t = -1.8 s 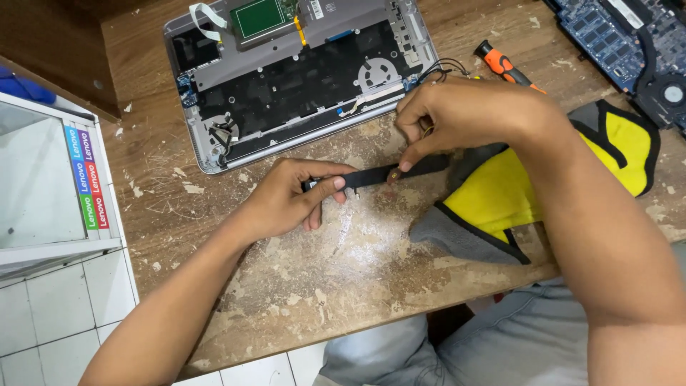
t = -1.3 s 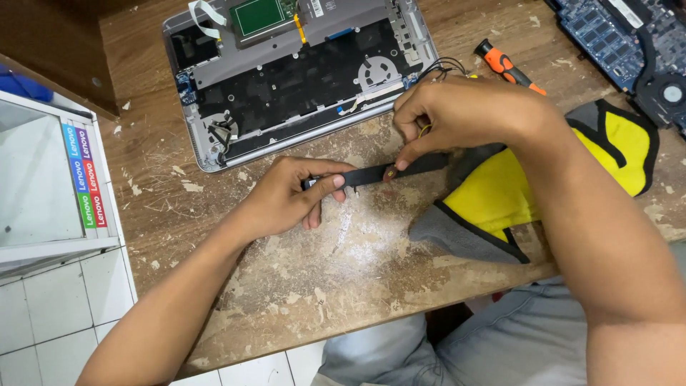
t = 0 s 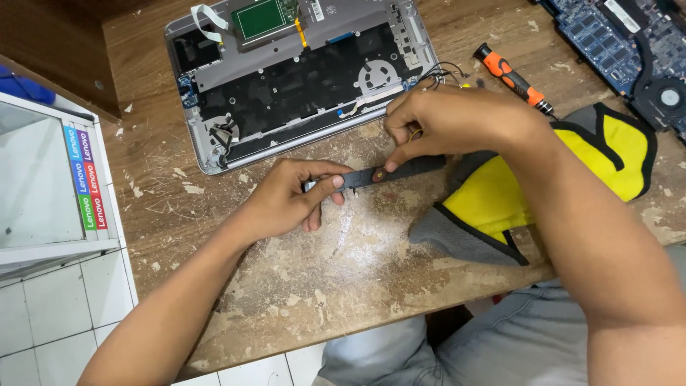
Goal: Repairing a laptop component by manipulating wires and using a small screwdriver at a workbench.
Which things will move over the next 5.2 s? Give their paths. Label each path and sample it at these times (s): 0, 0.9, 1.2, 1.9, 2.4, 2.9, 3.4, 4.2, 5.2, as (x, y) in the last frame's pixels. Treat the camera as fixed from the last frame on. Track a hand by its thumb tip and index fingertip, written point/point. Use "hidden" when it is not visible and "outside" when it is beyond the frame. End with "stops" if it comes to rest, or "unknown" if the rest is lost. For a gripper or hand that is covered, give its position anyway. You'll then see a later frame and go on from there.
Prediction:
long black plastic laptop strip: (371, 177) (371, 176) (365, 176) (371, 176) (370, 188) (357, 178) (319, 142) (332, 163) (334, 168)
small yellow-handled brush: (415, 134) (417, 131) (404, 143) (415, 133) (414, 147) (405, 159) (360, 148) (361, 147) (360, 153)
left hand: (336, 184)/(352, 175) (337, 183)/(352, 174) (337, 185)/(352, 175) (344, 199)/(353, 176) (343, 205)/(351, 187) (331, 170)/(337, 147) (326, 159)/(329, 134) (325, 165)/(339, 168) (342, 195)/(347, 176)
right hand: (397, 169)/(418, 157) (405, 163)/(425, 159) (389, 169)/(406, 161) (402, 166)/(418, 157) (396, 176)/(401, 173) (386, 189)/(385, 191) (343, 167)/(341, 166) (353, 157)/(361, 154) (348, 160)/(360, 162)

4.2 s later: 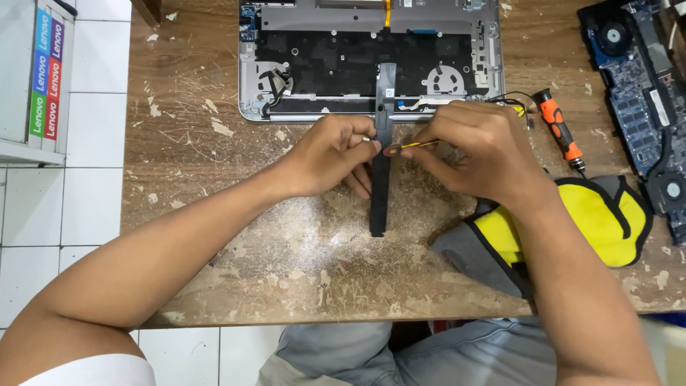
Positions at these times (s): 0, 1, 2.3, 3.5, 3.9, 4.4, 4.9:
long black plastic laptop strip: (382, 150) (388, 155) (388, 149) (373, 107) (375, 108) (376, 107) (380, 111)
small yellow-handled brush: (421, 144) (417, 149) (423, 158) (413, 143) (423, 163) (421, 154) (427, 155)
left hand: (376, 150)/(385, 157) (389, 184)/(397, 168) (378, 189)/(400, 151) (373, 134)/(379, 103) (372, 126)/(390, 119) (372, 127)/(388, 120) (375, 133)/(390, 126)
right hand: (408, 151)/(419, 151) (402, 152)/(414, 158) (401, 165)/(416, 166) (402, 148)/(417, 152) (400, 169)/(416, 170) (400, 159)/(416, 162) (409, 162)/(425, 162)

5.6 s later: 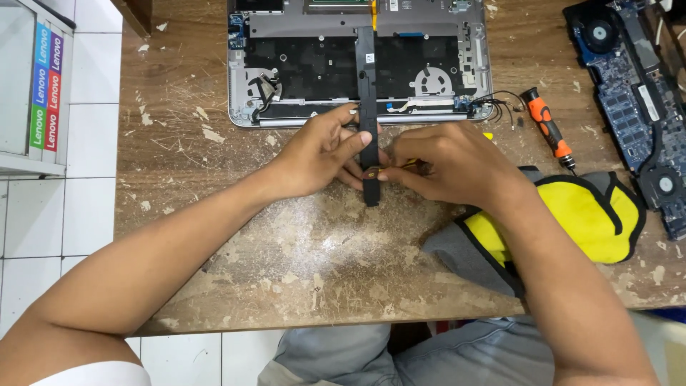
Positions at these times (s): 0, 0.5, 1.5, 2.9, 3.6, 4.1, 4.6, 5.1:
small yellow-handled brush: (409, 165) (412, 166) (404, 172) (420, 172) (408, 189) (414, 187) (409, 171) (409, 159)
right hand: (385, 174)/(402, 176) (386, 177)/(405, 177) (381, 184)/(398, 184) (401, 186)/(416, 186) (385, 205)/(399, 203) (394, 203)/(409, 203) (380, 184)/(397, 184) (384, 170)/(402, 167)

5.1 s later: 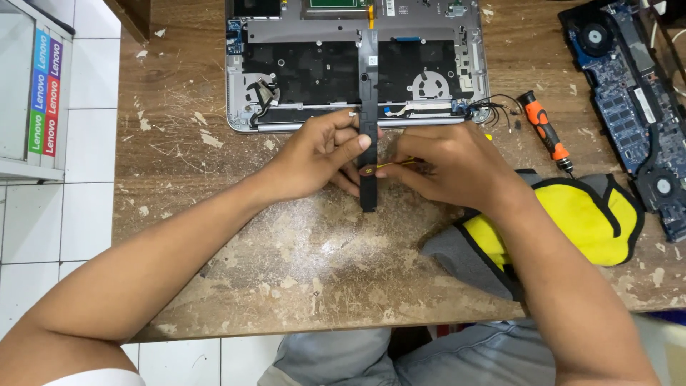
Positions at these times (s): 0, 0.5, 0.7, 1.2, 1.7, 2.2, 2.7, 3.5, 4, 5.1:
long black plastic laptop strip: (369, 120) (367, 120) (369, 127) (370, 130) (372, 137) (369, 133) (367, 127) (377, 142) (379, 157) (380, 156)
left hand: (361, 143)/(375, 138) (360, 140)/(376, 140) (361, 143)/(380, 145) (359, 142)/(373, 152) (361, 141)/(372, 159) (359, 135)/(368, 156) (357, 138)/(370, 151) (364, 143)/(378, 161) (368, 155)/(383, 175) (370, 152)/(380, 179)
right hand: (382, 172)/(400, 170) (381, 169)/(399, 169) (384, 159)/(404, 161) (384, 171)/(402, 171) (383, 165)/(401, 166) (382, 186)/(399, 184) (382, 174)/(402, 174) (387, 167)/(404, 167) (381, 172)/(398, 174) (387, 177)/(406, 176)

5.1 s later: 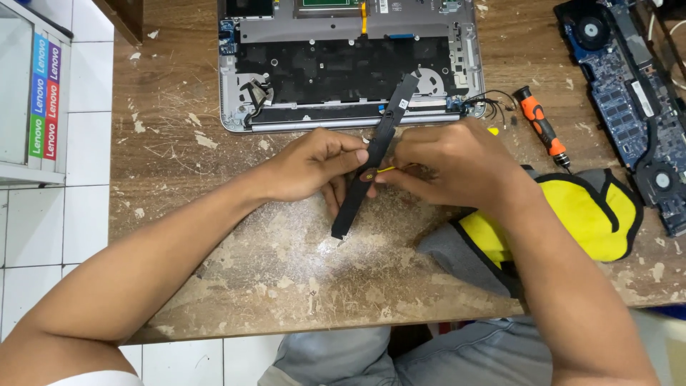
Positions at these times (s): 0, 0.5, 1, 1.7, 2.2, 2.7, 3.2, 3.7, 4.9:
right hand: (382, 177)/(402, 176) (383, 175)/(401, 172) (383, 173)/(402, 173) (393, 183)/(415, 181) (381, 179)/(400, 178) (382, 177)/(403, 177) (381, 174)/(401, 174) (385, 177)/(406, 178) (385, 162)/(411, 162)

